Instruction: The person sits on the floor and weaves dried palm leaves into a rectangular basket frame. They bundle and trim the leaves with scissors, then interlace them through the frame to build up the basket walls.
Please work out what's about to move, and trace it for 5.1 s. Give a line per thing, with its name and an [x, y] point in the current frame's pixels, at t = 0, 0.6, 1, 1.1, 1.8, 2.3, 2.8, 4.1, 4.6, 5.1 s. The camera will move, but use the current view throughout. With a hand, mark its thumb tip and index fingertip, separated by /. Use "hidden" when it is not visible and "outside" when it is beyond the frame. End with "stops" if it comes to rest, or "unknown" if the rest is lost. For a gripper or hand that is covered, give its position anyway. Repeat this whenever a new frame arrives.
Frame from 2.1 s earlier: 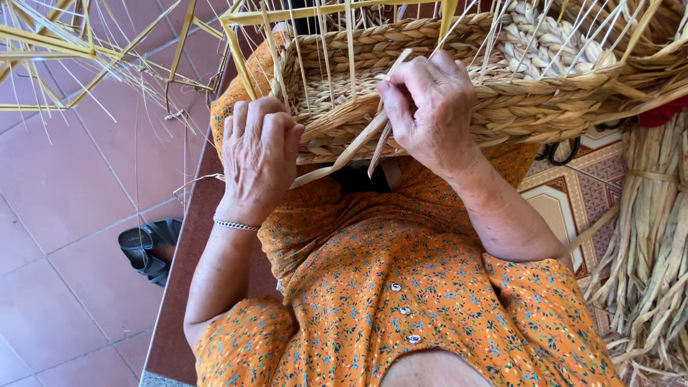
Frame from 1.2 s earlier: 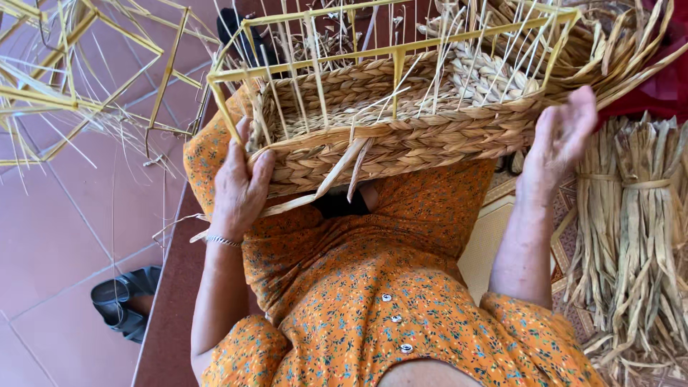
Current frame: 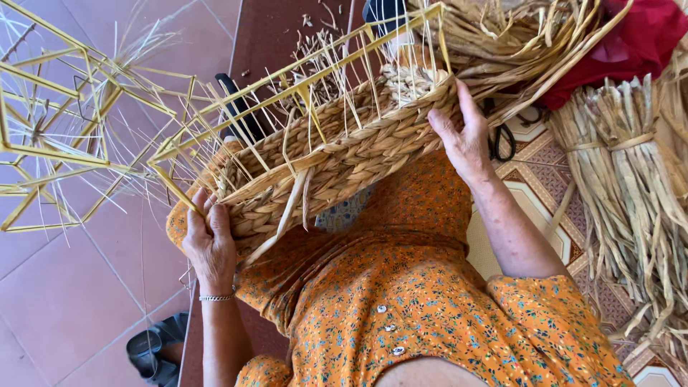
woven rectangular basket on yellow frame: [323, 145] [323, 141] [335, 133] [326, 124] [333, 126] [338, 130] [330, 122] [319, 114] stops
left hand: [217, 208]/[202, 193] [214, 218]/[203, 201] [235, 207]/[209, 202] [235, 206]/[209, 201] [240, 208]/[227, 216] [238, 210]/[226, 220] [246, 218]/[235, 232] [281, 185]/[266, 187] [287, 148]/[269, 133] [302, 199]/[275, 176]
right hand: [432, 114]/[447, 77] [416, 99]/[431, 64] [364, 118]/[363, 106] [335, 140]/[329, 124] [335, 124]/[336, 116] [331, 141]/[339, 138] [297, 142]/[305, 134] [296, 170]/[282, 156] [306, 148]/[297, 141] [293, 161]/[286, 155]

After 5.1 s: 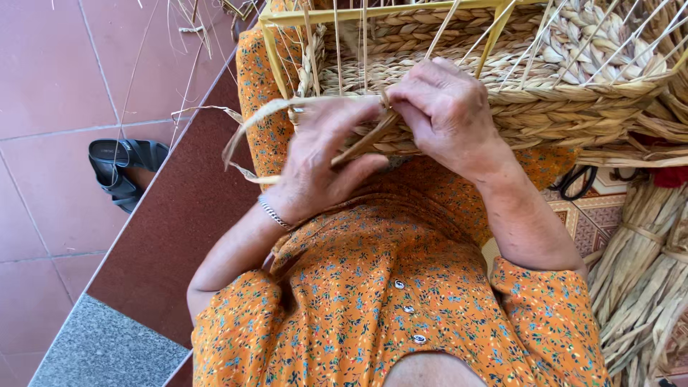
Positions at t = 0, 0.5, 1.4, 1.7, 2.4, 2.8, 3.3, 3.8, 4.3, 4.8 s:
left hand: [376, 155]/[365, 113] [335, 144]/[320, 149] [345, 130]/[352, 89] [369, 70]/[369, 42] [321, 125]/[315, 100] [306, 134]/[289, 127] [317, 162]/[318, 146] [327, 127]/[330, 99] [327, 111]/[340, 109] [307, 123]/[294, 116]
right hand: [392, 104]/[392, 94] [390, 88]/[402, 93] [389, 100]/[388, 86] [395, 99]/[393, 82] [366, 104]/[374, 100] [370, 88]/[380, 80] [371, 103]/[360, 87] [368, 99]/[363, 87] [361, 88]/[355, 76] [349, 92]/[359, 90]

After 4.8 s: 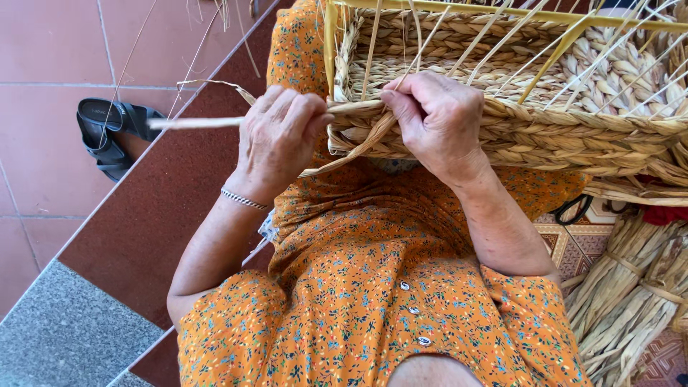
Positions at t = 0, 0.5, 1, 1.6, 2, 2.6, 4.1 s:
woven rectangular basket on yellow frame: [505, 91] [508, 98] [512, 93] [508, 92] [510, 91] [511, 92] [439, 122]
left hand: [329, 117]/[318, 107] [344, 167]/[342, 151] [353, 115]/[358, 90] [337, 130]/[363, 119] [327, 115]/[316, 115] [281, 125]/[283, 117] [152, 66]/[203, 88]
right hand: [380, 92]/[391, 92] [379, 104]/[372, 95] [387, 98]/[388, 90] [376, 85]/[374, 80] [369, 83]/[382, 89] [357, 100]/[354, 82] [671, 176]/[681, 171]

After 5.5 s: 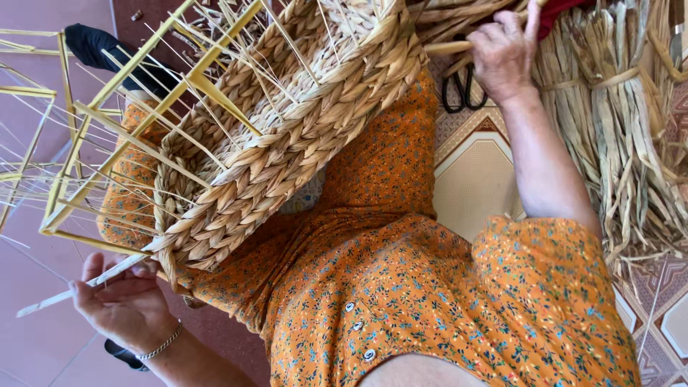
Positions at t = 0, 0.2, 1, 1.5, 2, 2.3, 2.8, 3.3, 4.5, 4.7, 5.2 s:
woven rectangular basket on yellow frame: [274, 129] [275, 125] [277, 64] [281, 43] [283, 39] [267, 46] [273, 39] outside [217, 98] [204, 116] [185, 121]
long dried leaf strand: [457, 47] [522, 42] [262, 160] [97, 235] [119, 221] [96, 233] [89, 254] [54, 123] [132, 74] [125, 98] [127, 124]
left hand: [79, 287]/[102, 267] [130, 272]/[158, 275] unknown
right hand: [475, 34]/[470, 43] [476, 65]/[477, 74] [160, 210]/[139, 204] [147, 184]/[118, 177] [137, 178]/[119, 168] [147, 186]/[115, 177] [147, 199]/[118, 178] [77, 116]/[59, 103] [261, 43]/[235, 31] [240, 66]/[222, 56] [210, 93]/[205, 85]

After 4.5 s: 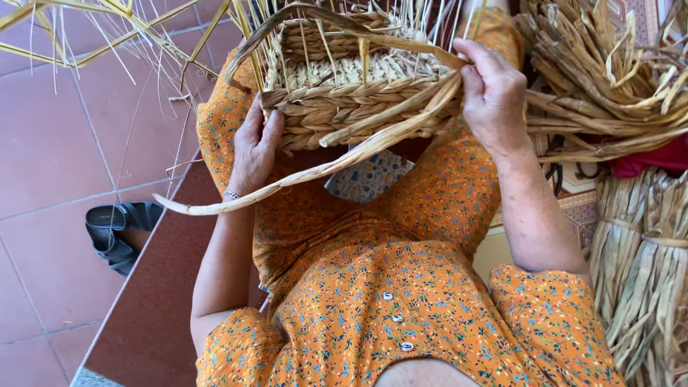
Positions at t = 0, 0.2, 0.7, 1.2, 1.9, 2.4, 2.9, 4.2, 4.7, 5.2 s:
woven rectangular basket on yellow frame: [360, 81] [341, 90] [336, 82] [338, 86] [338, 85] [354, 100] [349, 118] hidden [352, 86] [351, 86]
black-handled scissors: [553, 172] [553, 172] [553, 172] [553, 172] [553, 172] [553, 172] [553, 172] [519, 192] [505, 166] [488, 99]
long dried leaf strand: [344, 27] [321, 39] [322, 59] [314, 48] [347, 137] [327, 119] [301, 129] [322, 100] stops
left hand: [278, 113]/[269, 86] [261, 113]/[247, 94] [383, 107]/[388, 89] [413, 140]/[417, 120] [329, 167]/[325, 160] [275, 133]/[257, 139] [245, 154]/[232, 156] unknown
right hand: [466, 66]/[458, 47] [432, 72]/[428, 57] [416, 78]/[421, 70] [416, 81]/[418, 76] [417, 82]/[423, 91] [458, 100]/[460, 95] [534, 209]/[543, 203] [527, 228]/[520, 193] [508, 216]/[514, 151] [489, 156]/[499, 81]

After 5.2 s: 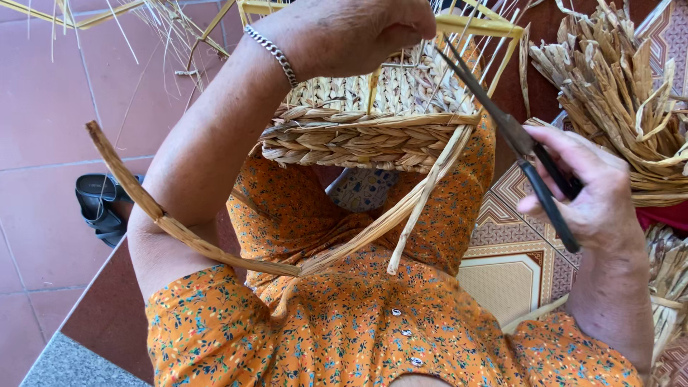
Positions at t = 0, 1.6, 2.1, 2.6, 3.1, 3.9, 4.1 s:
woven rectangular basket on yellow frame: [376, 102] hidden [355, 90] [362, 97] [373, 95] [351, 89] [352, 89]
black-handled scissors: [516, 140] [545, 130] [518, 206] [495, 213] [556, 192] [386, 139] [386, 141]
right hand: [508, 206]/[533, 128] [538, 179]/[564, 115] [506, 216]/[525, 207] [488, 228]/[506, 220] [530, 227]/[561, 185] [434, 179]/[413, 126] [426, 176]/[411, 127]

